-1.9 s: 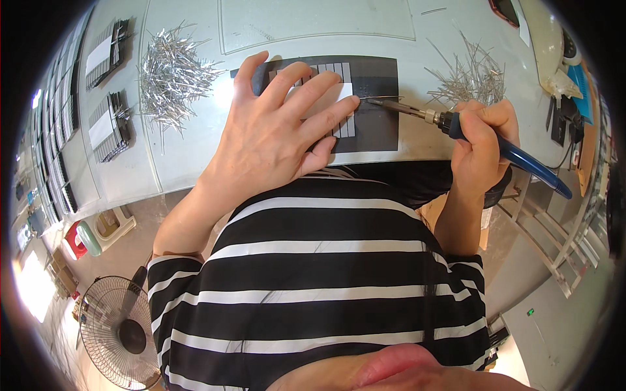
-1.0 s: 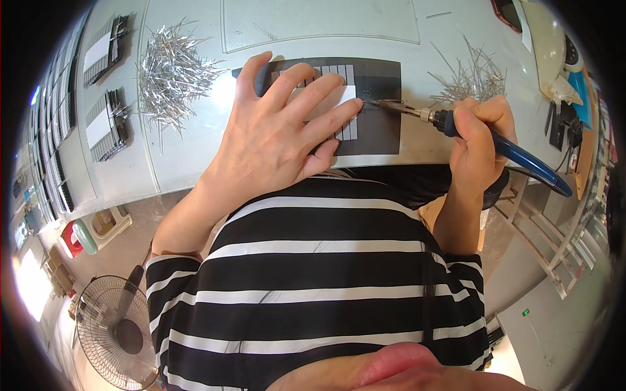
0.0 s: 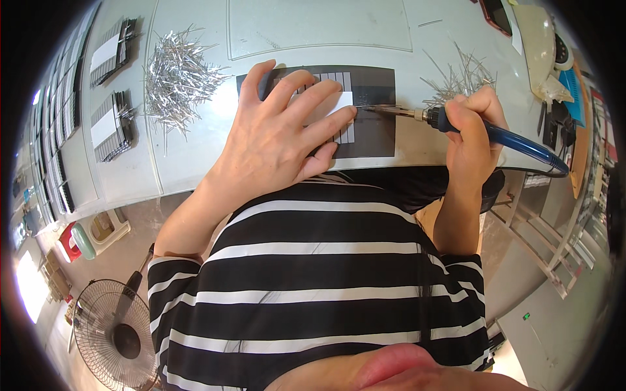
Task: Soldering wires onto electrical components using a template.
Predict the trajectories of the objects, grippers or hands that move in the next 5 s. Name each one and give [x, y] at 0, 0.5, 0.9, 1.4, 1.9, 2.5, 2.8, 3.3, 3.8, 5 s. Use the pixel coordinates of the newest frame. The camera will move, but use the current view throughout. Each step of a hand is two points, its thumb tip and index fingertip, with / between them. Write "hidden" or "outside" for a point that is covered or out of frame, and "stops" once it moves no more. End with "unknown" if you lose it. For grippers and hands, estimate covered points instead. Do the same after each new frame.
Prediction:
blue-handled soldering iron: [447, 118] [446, 121] [445, 111] [447, 113] [457, 104] [454, 97] [453, 92] [446, 89] [473, 99] [288, 85]
gray striped component with white label: [331, 107] [329, 106] [329, 105] [327, 100] [317, 115] [308, 118] stops
left hand: [323, 140]/[349, 111] [324, 142]/[350, 113] [322, 141]/[348, 112] [323, 138]/[349, 109] [324, 141]/[345, 112] [215, 108]/[206, 85] [214, 107]/[207, 90] [222, 125]/[221, 115] [240, 138]/[233, 116] [250, 136]/[226, 108]
right hand: [449, 102]/[464, 124] [446, 104]/[461, 124] [444, 94]/[463, 117] [449, 98]/[463, 119] [454, 94]/[462, 110] [453, 90]/[459, 100] [452, 81]/[457, 92] [451, 79]/[457, 94] [482, 94]/[484, 109] [269, 122]/[253, 101]

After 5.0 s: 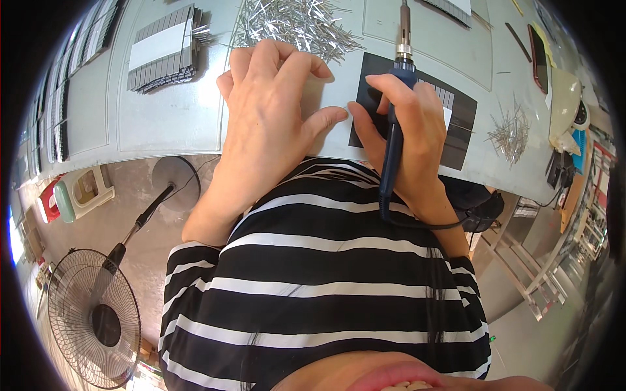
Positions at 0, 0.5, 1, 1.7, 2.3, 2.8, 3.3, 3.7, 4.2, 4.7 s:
blue-handled soldering iron: [403, 80] [398, 74] [398, 72] [393, 68] [393, 67] [388, 65] [491, 132] [483, 141] [479, 150] [476, 150]
thin silver wire strip: hidden [336, 106] [342, 100] [345, 102] [343, 101] [348, 99] [350, 101] [369, 102] [378, 104] [379, 105]
left hand: [334, 113]/[325, 76] [299, 107]/[312, 87] [333, 141]/[339, 105] [336, 136]/[340, 105] [332, 137]/[338, 107] [334, 137]/[336, 103] [339, 134]/[333, 99] [356, 145]/[350, 102] [364, 146]/[359, 102] [368, 149]/[362, 102]
right hand: [361, 105]/[370, 81] [354, 102]/[368, 74] [356, 98]/[370, 71] [359, 93]/[363, 66] [360, 96]/[361, 68] [358, 95]/[359, 65] [532, 180]/[504, 106] [488, 147]/[498, 131] [488, 139]/[489, 151] [484, 141]/[486, 151]

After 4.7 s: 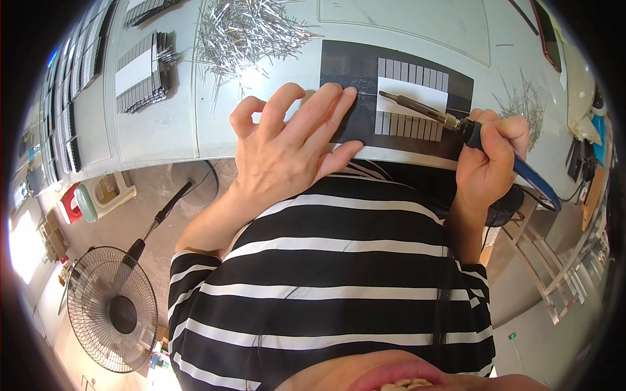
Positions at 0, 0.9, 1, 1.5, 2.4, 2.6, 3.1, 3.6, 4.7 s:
blue-handled soldering iron: [477, 137] [458, 138] [456, 137] [453, 138] [430, 129] [430, 110] [472, 111] [474, 111] [488, 85]
left hand: [354, 142]/[342, 93] [360, 143]/[348, 93] [360, 143]/[348, 93] [361, 146]/[350, 96] [344, 138]/[331, 89] [337, 130]/[320, 76] [319, 113]/[308, 72] [313, 87]/[303, 57] [326, 62]/[316, 33]
right hand: [486, 127]/[491, 138] [455, 129]/[471, 136] [453, 129]/[470, 135] [449, 129]/[466, 135] [413, 108]/[432, 124] [413, 92]/[430, 106] [466, 103]/[481, 112] [479, 104]/[483, 114] [499, 73]/[493, 92]

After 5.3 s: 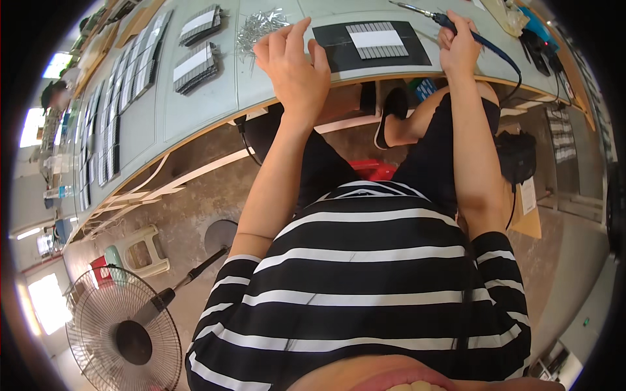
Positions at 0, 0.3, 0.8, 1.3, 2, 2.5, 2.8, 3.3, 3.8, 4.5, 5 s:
blue-handled soldering iron: [449, 22] [454, 27] [457, 41] [464, 48] [485, 62] [471, 68] [477, 61] [472, 63] [483, 69] [474, 59] [450, 73]
gray striped component with white label: [377, 40] [377, 40] [377, 40] [384, 56] [363, 9] outside outside outside [387, 37] [395, 52] [395, 52]
thin silver wire strip: [336, 44] [336, 44] [336, 44] [336, 44] [336, 44] [336, 44] [336, 44] [336, 44] [337, 48] [338, 53] [337, 63]
left hand: [313, 46]/[313, 23] [310, 56]/[311, 33] [384, 84]/[380, 16] [385, 107]/[381, 34] [356, 42]/outside [344, 9]/outside [341, 10]/outside [340, 12]/outside [383, 79]/[398, 19] [353, 101]/[336, 72] [351, 116]/[331, 80]
right hand: [451, 16]/[459, 29] [455, 19]/[463, 33] [462, 32]/[467, 40] [475, 44]/[471, 46] [496, 57]/[491, 61] [476, 56]/[473, 64] [485, 55]/[482, 60] [480, 56]/[476, 60] [493, 64]/[488, 68] [482, 47]/[479, 54] [447, 66]/[452, 67]

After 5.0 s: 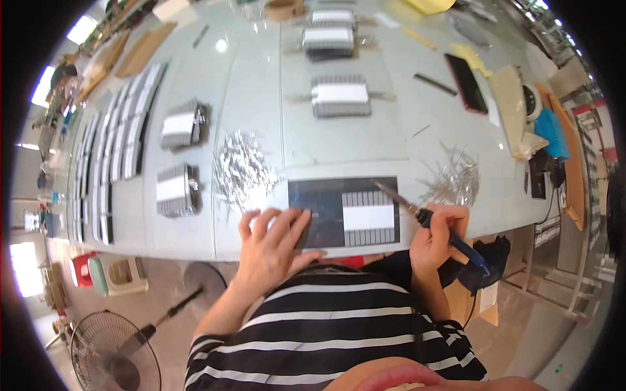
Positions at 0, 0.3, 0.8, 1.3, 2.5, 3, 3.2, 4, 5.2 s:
blue-handled soldering iron: [432, 222] [428, 219] [448, 221] [447, 219] [441, 222] [426, 232] [416, 239] [406, 240] [393, 252]
thin silver wire strip: [310, 213] [306, 213] [323, 213] [324, 211] [327, 217] [331, 217] [332, 218] hidden [328, 219]
left hand: [317, 255]/[305, 214] [316, 252]/[305, 213] [329, 257]/[318, 213] [335, 262]/[323, 218] [326, 255]/[315, 217] [333, 261]/[316, 216] [333, 261]/[319, 217] unknown
right hand: [433, 213]/[438, 214] [434, 212]/[436, 211] [446, 211]/[447, 210] [460, 209]/[459, 207] [451, 216]/[452, 210] [433, 223]/[439, 226] [417, 230]/[427, 238] [398, 230]/[418, 237] [381, 243]/[400, 251]

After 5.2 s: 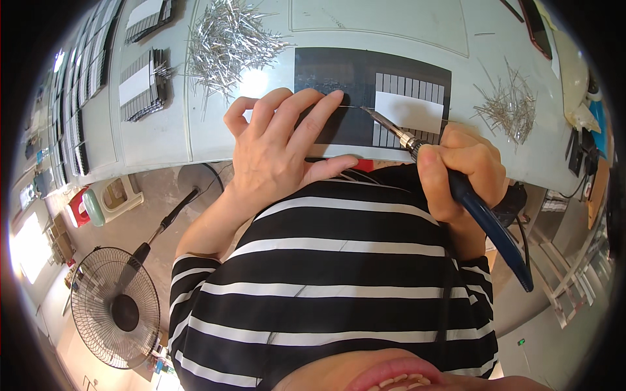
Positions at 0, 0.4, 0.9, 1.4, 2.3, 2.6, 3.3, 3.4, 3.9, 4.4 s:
blue-handled soldering iron: [433, 161] [482, 153] [465, 149] [458, 148] [448, 148] [448, 148] [444, 145] [451, 144] [447, 144] [444, 147]
thin silver wire strip: [347, 106] [347, 106] [360, 101] [357, 98] [357, 100] [358, 99] [347, 99] stops
left hand: [351, 160]/[334, 95] [347, 149]/[330, 91] [349, 139]/[353, 103] [342, 150]/[336, 96] [346, 150]/[335, 100] [346, 151]/[337, 99] [345, 150]/[330, 80] stops
right hand: [419, 146]/[442, 163] [486, 143]/[491, 154] [471, 140]/[470, 155] [458, 131]/[476, 153] [442, 132]/[465, 149] [441, 131]/[464, 149] [434, 128]/[457, 145] [443, 131]/[465, 149] [441, 126]/[462, 145] [430, 127]/[454, 146]

